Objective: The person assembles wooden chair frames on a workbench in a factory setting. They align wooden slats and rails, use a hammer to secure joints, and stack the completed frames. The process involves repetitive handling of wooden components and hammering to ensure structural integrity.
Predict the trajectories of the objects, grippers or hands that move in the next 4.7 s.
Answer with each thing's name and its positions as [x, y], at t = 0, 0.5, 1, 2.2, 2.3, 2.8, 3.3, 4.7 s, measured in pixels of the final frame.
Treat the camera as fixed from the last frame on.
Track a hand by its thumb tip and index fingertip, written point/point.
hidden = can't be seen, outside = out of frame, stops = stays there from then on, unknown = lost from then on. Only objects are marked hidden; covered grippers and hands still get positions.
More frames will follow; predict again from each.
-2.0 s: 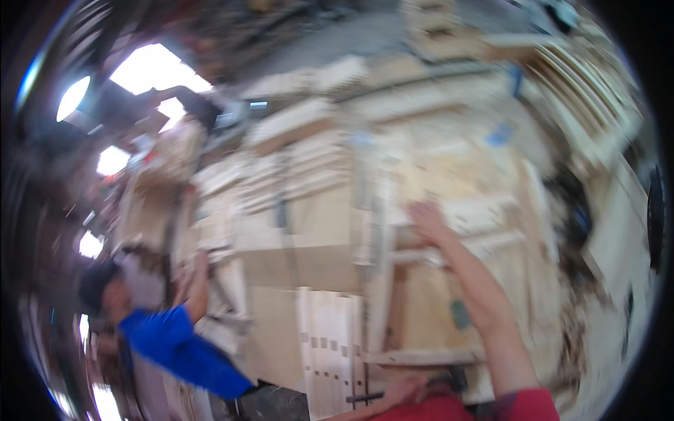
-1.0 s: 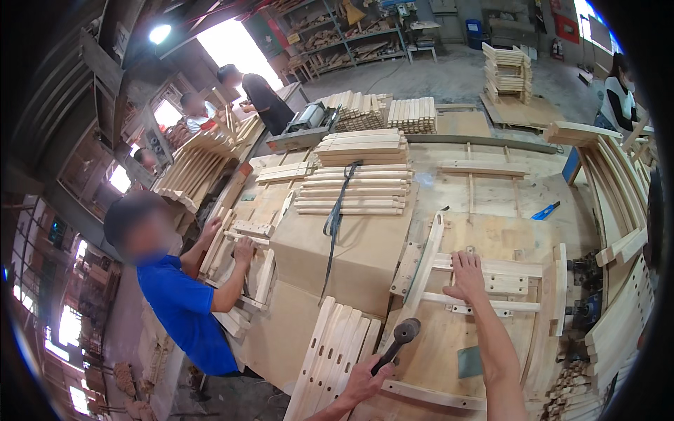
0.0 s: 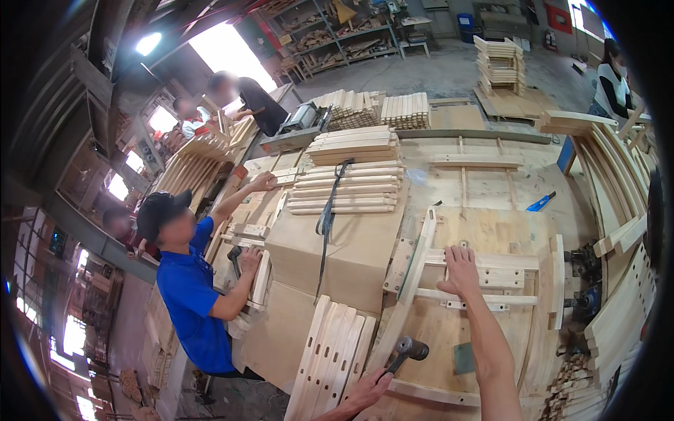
black rubber mallet: [400, 359] [395, 358] [381, 242] [480, 186] [508, 229] [510, 235] [545, 260] outside
left hand: [390, 375]/[388, 377] [390, 376]/[389, 381] [398, 263]/[393, 263] [493, 225]/[489, 231] [508, 248]/[501, 250] [516, 243]/[501, 244] [545, 276]/[532, 281] [420, 408]/[417, 394]
right hand: [442, 282]/[448, 248] [445, 279]/[452, 245] [435, 279]/[442, 246] [477, 306]/[505, 287] [508, 332]/[537, 320] [514, 356]/[539, 342] [528, 352]/[547, 343] [520, 349]/[538, 341]

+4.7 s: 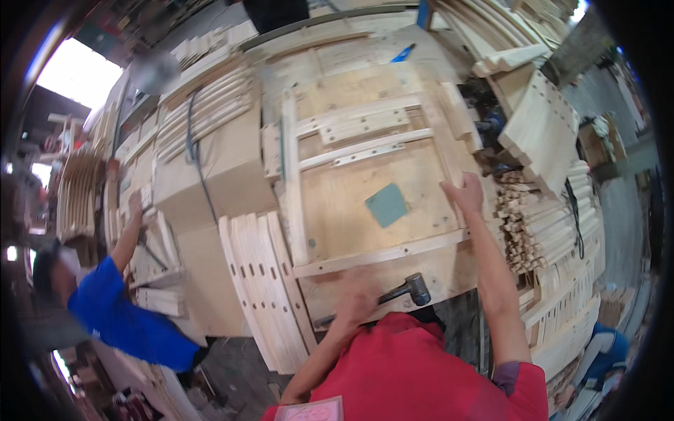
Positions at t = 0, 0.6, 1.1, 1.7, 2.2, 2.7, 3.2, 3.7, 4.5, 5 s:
assembled wooden chair frame: [369, 147] [424, 75] outside [479, 7] stops
curved wooden rail with slots: [238, 289] [238, 289] [238, 289] [238, 289] [247, 292] [206, 245] [295, 191] [290, 158] [269, 169] [289, 157]
curved wooden rail with hole: [565, 151] [565, 151] [565, 151] hidden hidden [567, 147] [571, 162] [438, 140] [461, 152] [461, 152]
left hand: [374, 280]/[362, 269] [302, 166]/[281, 148] [346, 123]/[321, 85] [287, 290]/[269, 286] [259, 334]/[257, 335] [273, 335]/[265, 331] [317, 278]/[294, 263] [307, 210]/[291, 214] [294, 230]/[270, 224] [314, 222]/[293, 210]
right hand: [441, 185]/[457, 175] [510, 162]/[508, 156] [523, 22]/[514, 28] [536, 48]/[539, 60] [391, 254]/[384, 246] [548, 148]/[568, 165] [564, 174]/[559, 174] [443, 169]/[453, 156] [501, 196]/[519, 192] [541, 238]/[542, 243]

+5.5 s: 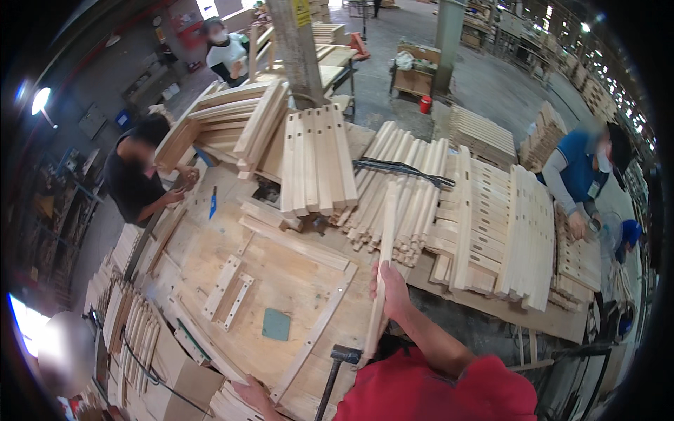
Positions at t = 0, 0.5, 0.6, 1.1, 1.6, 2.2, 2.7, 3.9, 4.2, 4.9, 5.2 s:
curved wooden rail with slots: [209, 342] [211, 338] [212, 342] [212, 340] [213, 338] [216, 342] [216, 340] [240, 342] [217, 338] stops
thin rounded wooden slat: [383, 263] [262, 297] [251, 305] [232, 296] stops
wide wooden cross rail: [163, 238] [163, 238] [163, 238] [163, 238] [163, 238] [163, 238] [163, 238] [172, 236] [211, 258] [223, 271] [224, 275]
left hand: [248, 374]/[229, 378] [253, 369]/[237, 373] [256, 374]/[239, 378] [258, 376]/[241, 381] [258, 374]/[241, 378] [261, 376]/[242, 380] [263, 379]/[242, 382] outside [268, 380]/[249, 381] [267, 379]/[243, 380] [261, 379]/[237, 382]
right hand: [383, 259]/[373, 265] [273, 297]/[275, 296] [261, 304]/[259, 298] [236, 313]/[232, 307] [229, 325]/[225, 324] [229, 327]/[225, 326] [230, 330]/[229, 328] [182, 237]/[176, 228] [220, 256]/[206, 252] [228, 276]/[216, 273] [217, 282]/[214, 278]

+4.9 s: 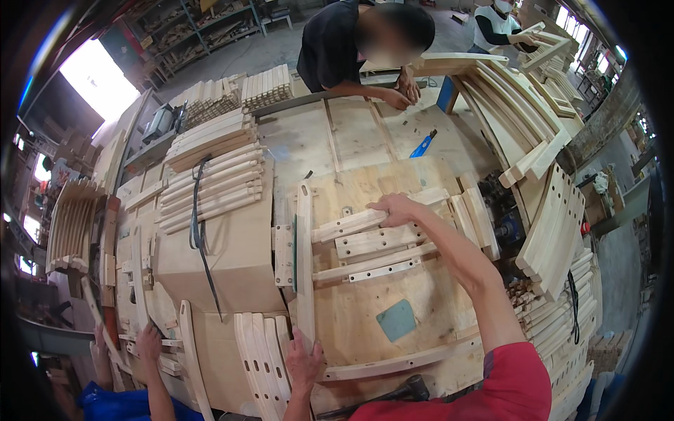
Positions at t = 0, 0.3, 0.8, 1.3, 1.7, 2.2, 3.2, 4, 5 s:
curved wooden rail with hole: [465, 226] [465, 226] [465, 226] [485, 255] [471, 260] [468, 261] [470, 259] [466, 262] [462, 260]
left hand: [319, 344]/[294, 326] [314, 341]/[288, 326] [393, 209]/[385, 187] [410, 213]/[400, 207] [408, 213]/[400, 203] [437, 252]/[430, 240] [434, 253]/[431, 242] [394, 220]/[373, 207] [410, 299]/[401, 280]
right hand: [381, 225]/[368, 208] [364, 218]/[360, 209] [450, 271]/[474, 254] [471, 300]/[487, 287] [472, 299]/[487, 286] [471, 297]/[489, 287] [464, 301]/[482, 290] [459, 304]/[479, 292] [429, 276]/[454, 242]

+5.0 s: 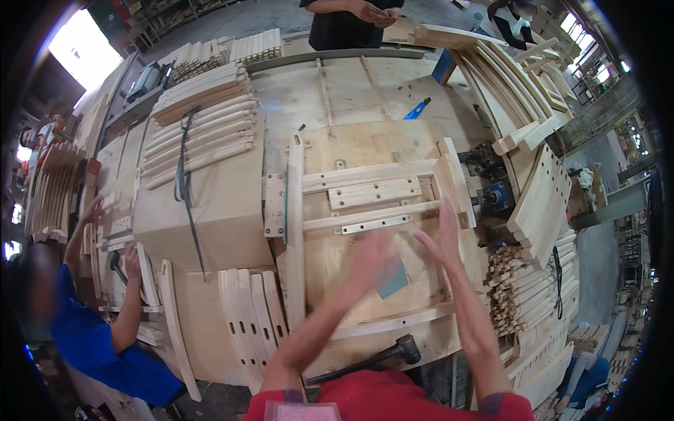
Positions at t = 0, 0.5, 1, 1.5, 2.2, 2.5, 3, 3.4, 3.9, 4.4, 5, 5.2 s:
black rubber mallet: [375, 360] [370, 362] [348, 343] [275, 280] [275, 206] [269, 170] [257, 175] [267, 185] [252, 133] [347, 294] [372, 355] [372, 355]
left hand: [399, 255]/[390, 235] [382, 366]/[376, 356] [355, 356]/[350, 333] [285, 284]/[284, 275] [279, 207]/[265, 190] [275, 175]/[263, 158] [263, 179]/[246, 164] [269, 187]/[258, 174] [265, 143]/[242, 127] [337, 308]/[335, 302] [398, 291]/[385, 264] [395, 299]/[386, 287]
right hand: [416, 232]/[442, 199] [334, 204]/[346, 171] [331, 201]/[343, 168] [325, 195]/[340, 171] [334, 218]/[329, 173] [335, 214]/[329, 174] [331, 219]/[326, 176] [329, 221]/[322, 174] [336, 216]/[331, 177] [335, 215]/[326, 171] [334, 214]/[328, 166] [334, 214]/[328, 166]

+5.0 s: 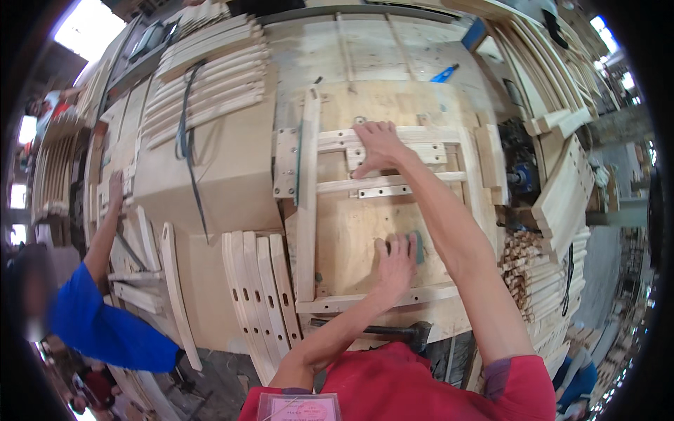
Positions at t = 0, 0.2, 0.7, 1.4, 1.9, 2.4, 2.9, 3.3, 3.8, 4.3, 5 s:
curved wooden rail with slots: [306, 192] [306, 192] [306, 192] [306, 192] [306, 192] [306, 192] [306, 192] [306, 192] [306, 192] [347, 90] [523, 7]
curved wooden rail with hole: [475, 189] [475, 189] [475, 189] [475, 189] [475, 189] [475, 189] [475, 189] [475, 189] [472, 193] [572, 220] [565, 97]
thin rounded wooden slat: [390, 181] [390, 181] [390, 181] [390, 181] [390, 181] [390, 181] [390, 181] [390, 181] [390, 181] [477, 127] [547, 54]
wide wooden cross rail: [388, 137] [388, 137] [388, 137] [388, 137] [388, 137] [388, 137] [388, 137] [388, 137] [388, 137] [484, 63] [555, 50]
green sanding pad: [411, 248] [409, 261] [297, 122] [298, 119] [301, 117] [302, 116] [303, 118] [301, 124] [394, 271] stops
left hand: [415, 264]/[406, 234] [412, 272]/[404, 258] [302, 123]/[297, 124] [302, 122]/[295, 123] [303, 120]/[298, 122] [303, 120]/[297, 121] [310, 124]/[301, 123] [309, 124]/[306, 118] [334, 236]/[311, 216] [327, 179]/[298, 145] [316, 308]/[301, 295]
right hand: [358, 175]/[355, 125] [358, 175]/[355, 124] [328, 157]/[333, 135] [332, 156]/[336, 143] [334, 153]/[337, 142] [328, 155]/[335, 142] [332, 156]/[335, 134] [332, 153]/[336, 126] [457, 215]/[481, 207] [555, 239]/[546, 225] [572, 85]/[561, 81]

